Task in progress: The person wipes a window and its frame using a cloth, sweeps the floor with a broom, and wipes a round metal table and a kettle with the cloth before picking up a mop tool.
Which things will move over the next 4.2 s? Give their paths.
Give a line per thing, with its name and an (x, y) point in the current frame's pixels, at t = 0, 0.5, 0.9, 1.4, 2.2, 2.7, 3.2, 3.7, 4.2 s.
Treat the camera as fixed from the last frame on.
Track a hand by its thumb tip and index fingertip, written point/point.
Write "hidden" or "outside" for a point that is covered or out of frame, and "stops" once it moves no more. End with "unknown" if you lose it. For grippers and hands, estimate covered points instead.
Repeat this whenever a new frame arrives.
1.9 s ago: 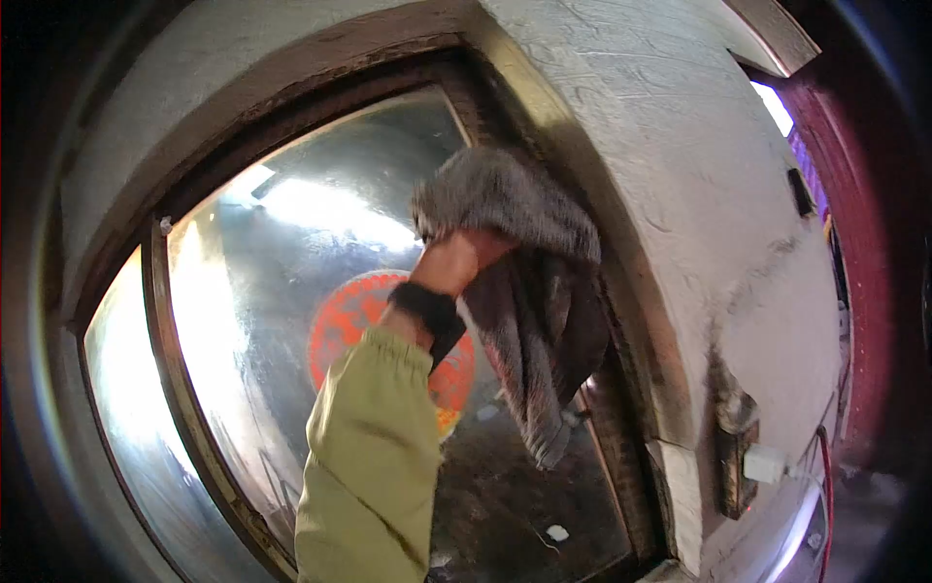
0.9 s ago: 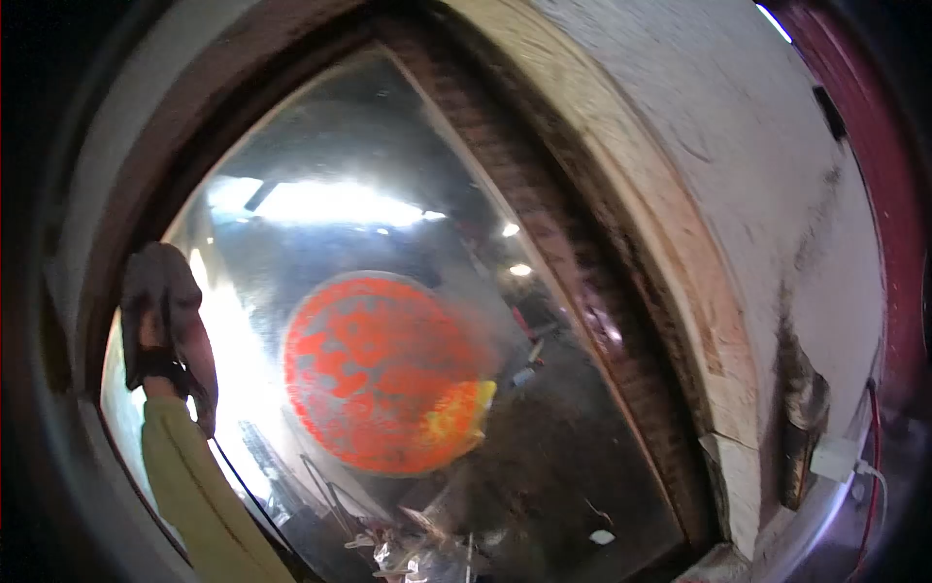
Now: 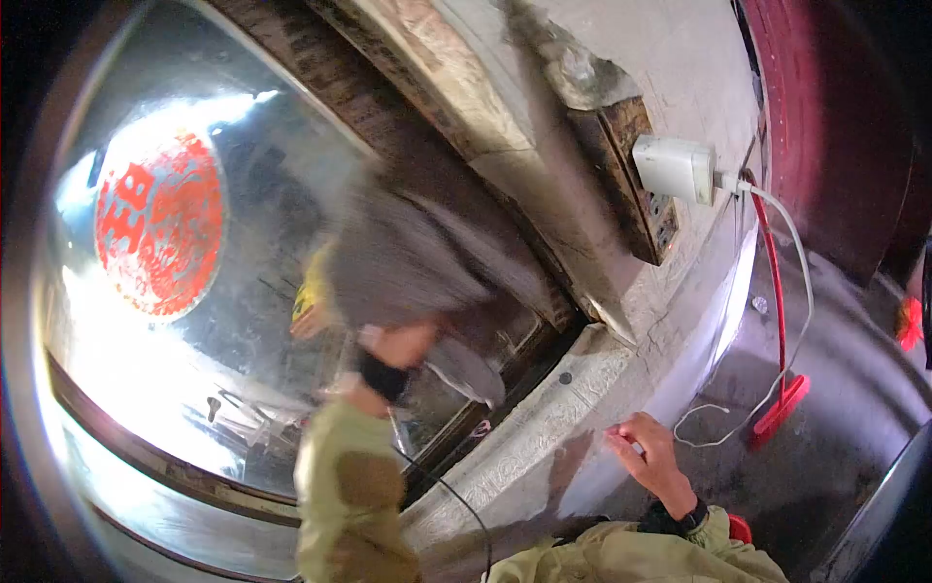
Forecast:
gray-brown fuzzy cloth: (415, 262) (524, 336) (248, 118) (527, 321) (294, 409) (421, 407) (176, 378) (366, 483) (388, 487)
left hand: (432, 323)/(434, 301) (489, 361)/(495, 337) (191, 120)/(197, 89) (520, 353)/(523, 333) (293, 467)/(281, 450) (439, 452)/(434, 434) (194, 425)/(184, 398) (382, 502)/(374, 487) (415, 494)/(411, 481)
right hand: (607, 440)/(613, 437) (663, 473)/(667, 468) unknown

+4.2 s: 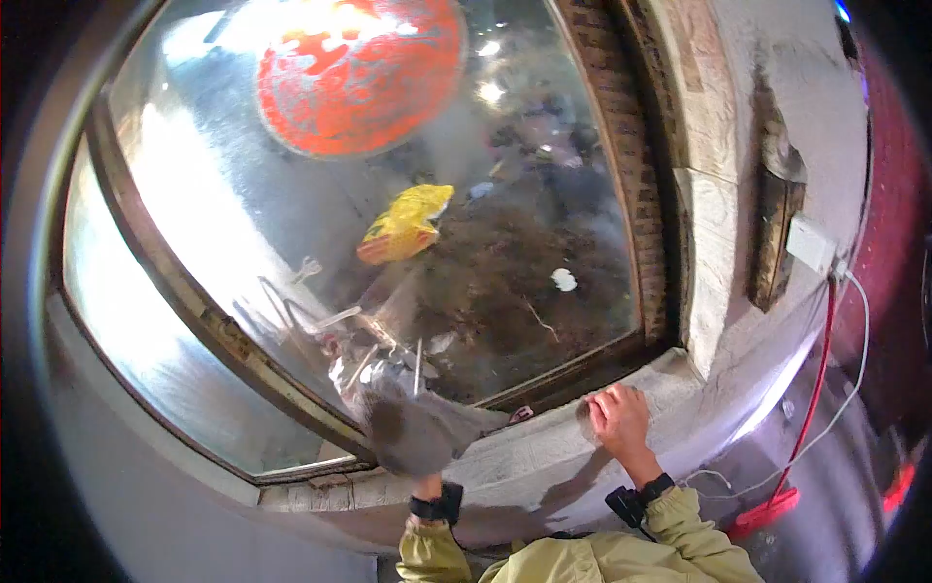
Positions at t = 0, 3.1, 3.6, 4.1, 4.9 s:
gray-brown fuzzy cloth: (418, 427) (94, 321) (174, 321) hidden hidden
left hand: (441, 443)/(442, 430) (91, 345)/(84, 339) (176, 394)/(170, 378) unknown
right hand: (595, 402)/(593, 398) (450, 470)/(471, 458) (433, 466)/(462, 464) (445, 465)/(463, 456) (444, 464)/(460, 454)

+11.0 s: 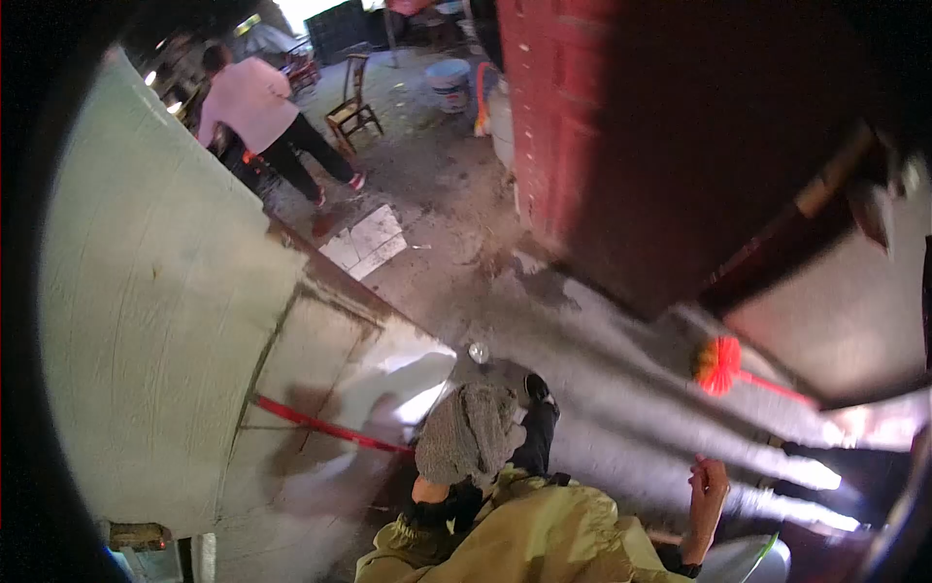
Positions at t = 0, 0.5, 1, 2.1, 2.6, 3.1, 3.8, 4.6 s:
gray-brown fuzzy cloth: (469, 434) (428, 295) (444, 169) (276, 203) (258, 191) (233, 249) (183, 309) (140, 383)
left hand: (508, 430)/(505, 403) (462, 273)/(451, 268) (460, 151)/(451, 148) (276, 198)/(267, 205) (241, 179)/(243, 189) (226, 246)/(230, 254) (183, 315)/(179, 320) (138, 386)/(138, 392)
right hand: (700, 467)/(697, 456) (583, 249)/(578, 242) (494, 153)/(475, 138) (262, 189)/(266, 191) (249, 188)/(252, 192) (221, 241)/(222, 244) (169, 317)/(171, 320) (153, 386)/(153, 392)

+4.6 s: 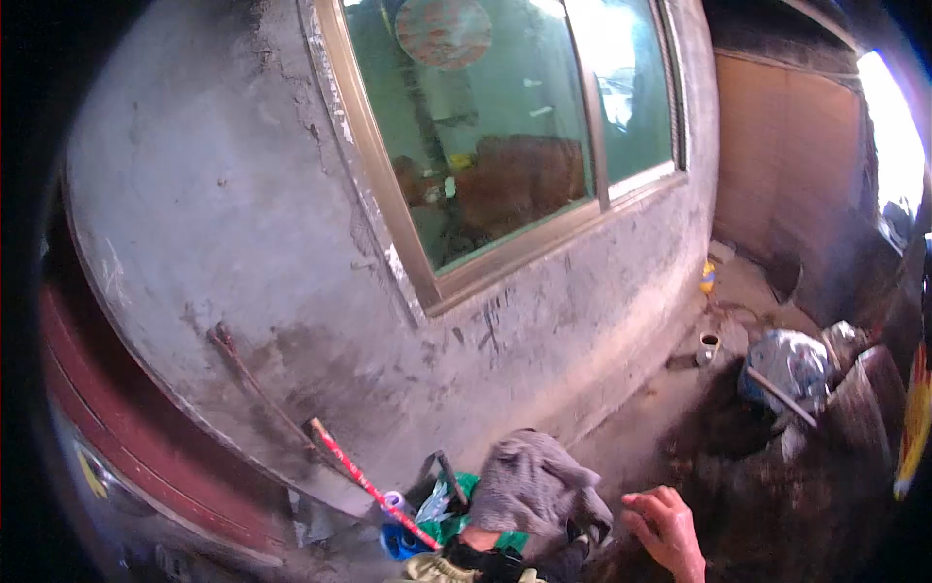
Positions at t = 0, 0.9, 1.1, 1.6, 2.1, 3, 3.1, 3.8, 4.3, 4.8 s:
gray-brown fuzzy cloth: (536, 488) (439, 304) (399, 247) (305, 40) outside outside outside (523, 82) outside (536, 57)
left hand: (578, 484)/(590, 470) (438, 321)/(438, 319) (403, 264)/(402, 261) (291, 44)/(288, 44) outside outside outside (502, 100)/(500, 95) outside (534, 75)/(529, 71)
right hand: (626, 517)/(628, 501) (601, 311)/(593, 306) (622, 243)/(618, 235) (589, 157)/(600, 141) (585, 156)/(592, 145) (591, 155)/(592, 154) (592, 154)/(592, 152) (587, 166)/(595, 157) (590, 166)/(595, 159) (601, 165)/(601, 156)

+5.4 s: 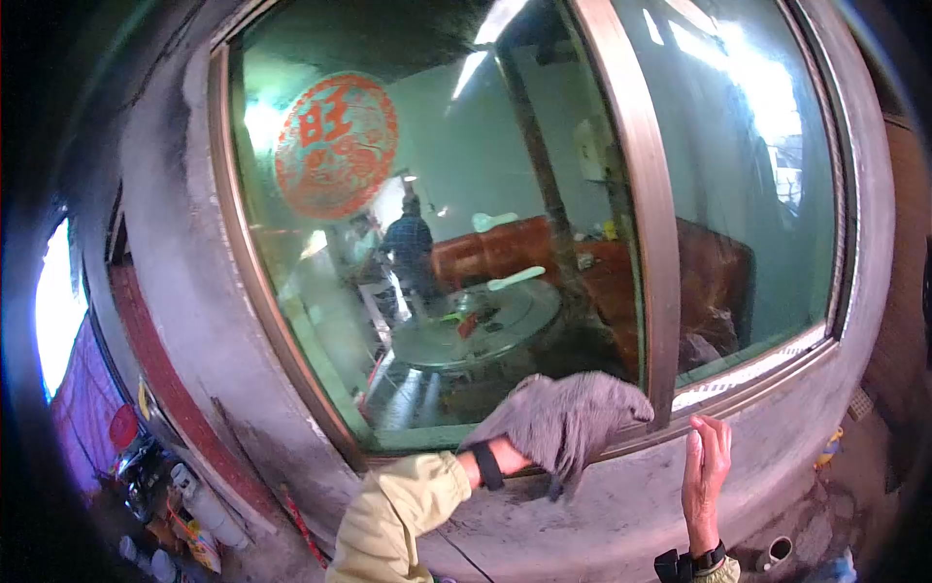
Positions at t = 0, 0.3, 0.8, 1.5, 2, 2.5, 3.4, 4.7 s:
gray-brown fuzzy cloth: (565, 420) (525, 154) (278, 238) (438, 139) hidden hidden hidden hidden
left hand: (559, 441)/(570, 411) (473, 193)/(483, 167) (278, 254)/(269, 231) (398, 143)/(390, 95) unknown
right hand: (694, 430)/(694, 419) (661, 388)/(667, 373) (654, 364)/(676, 336) (671, 357)/(688, 337) (663, 359)/(679, 335) (687, 375)/(687, 362) (686, 380)/(682, 383) (655, 403)/(668, 379)

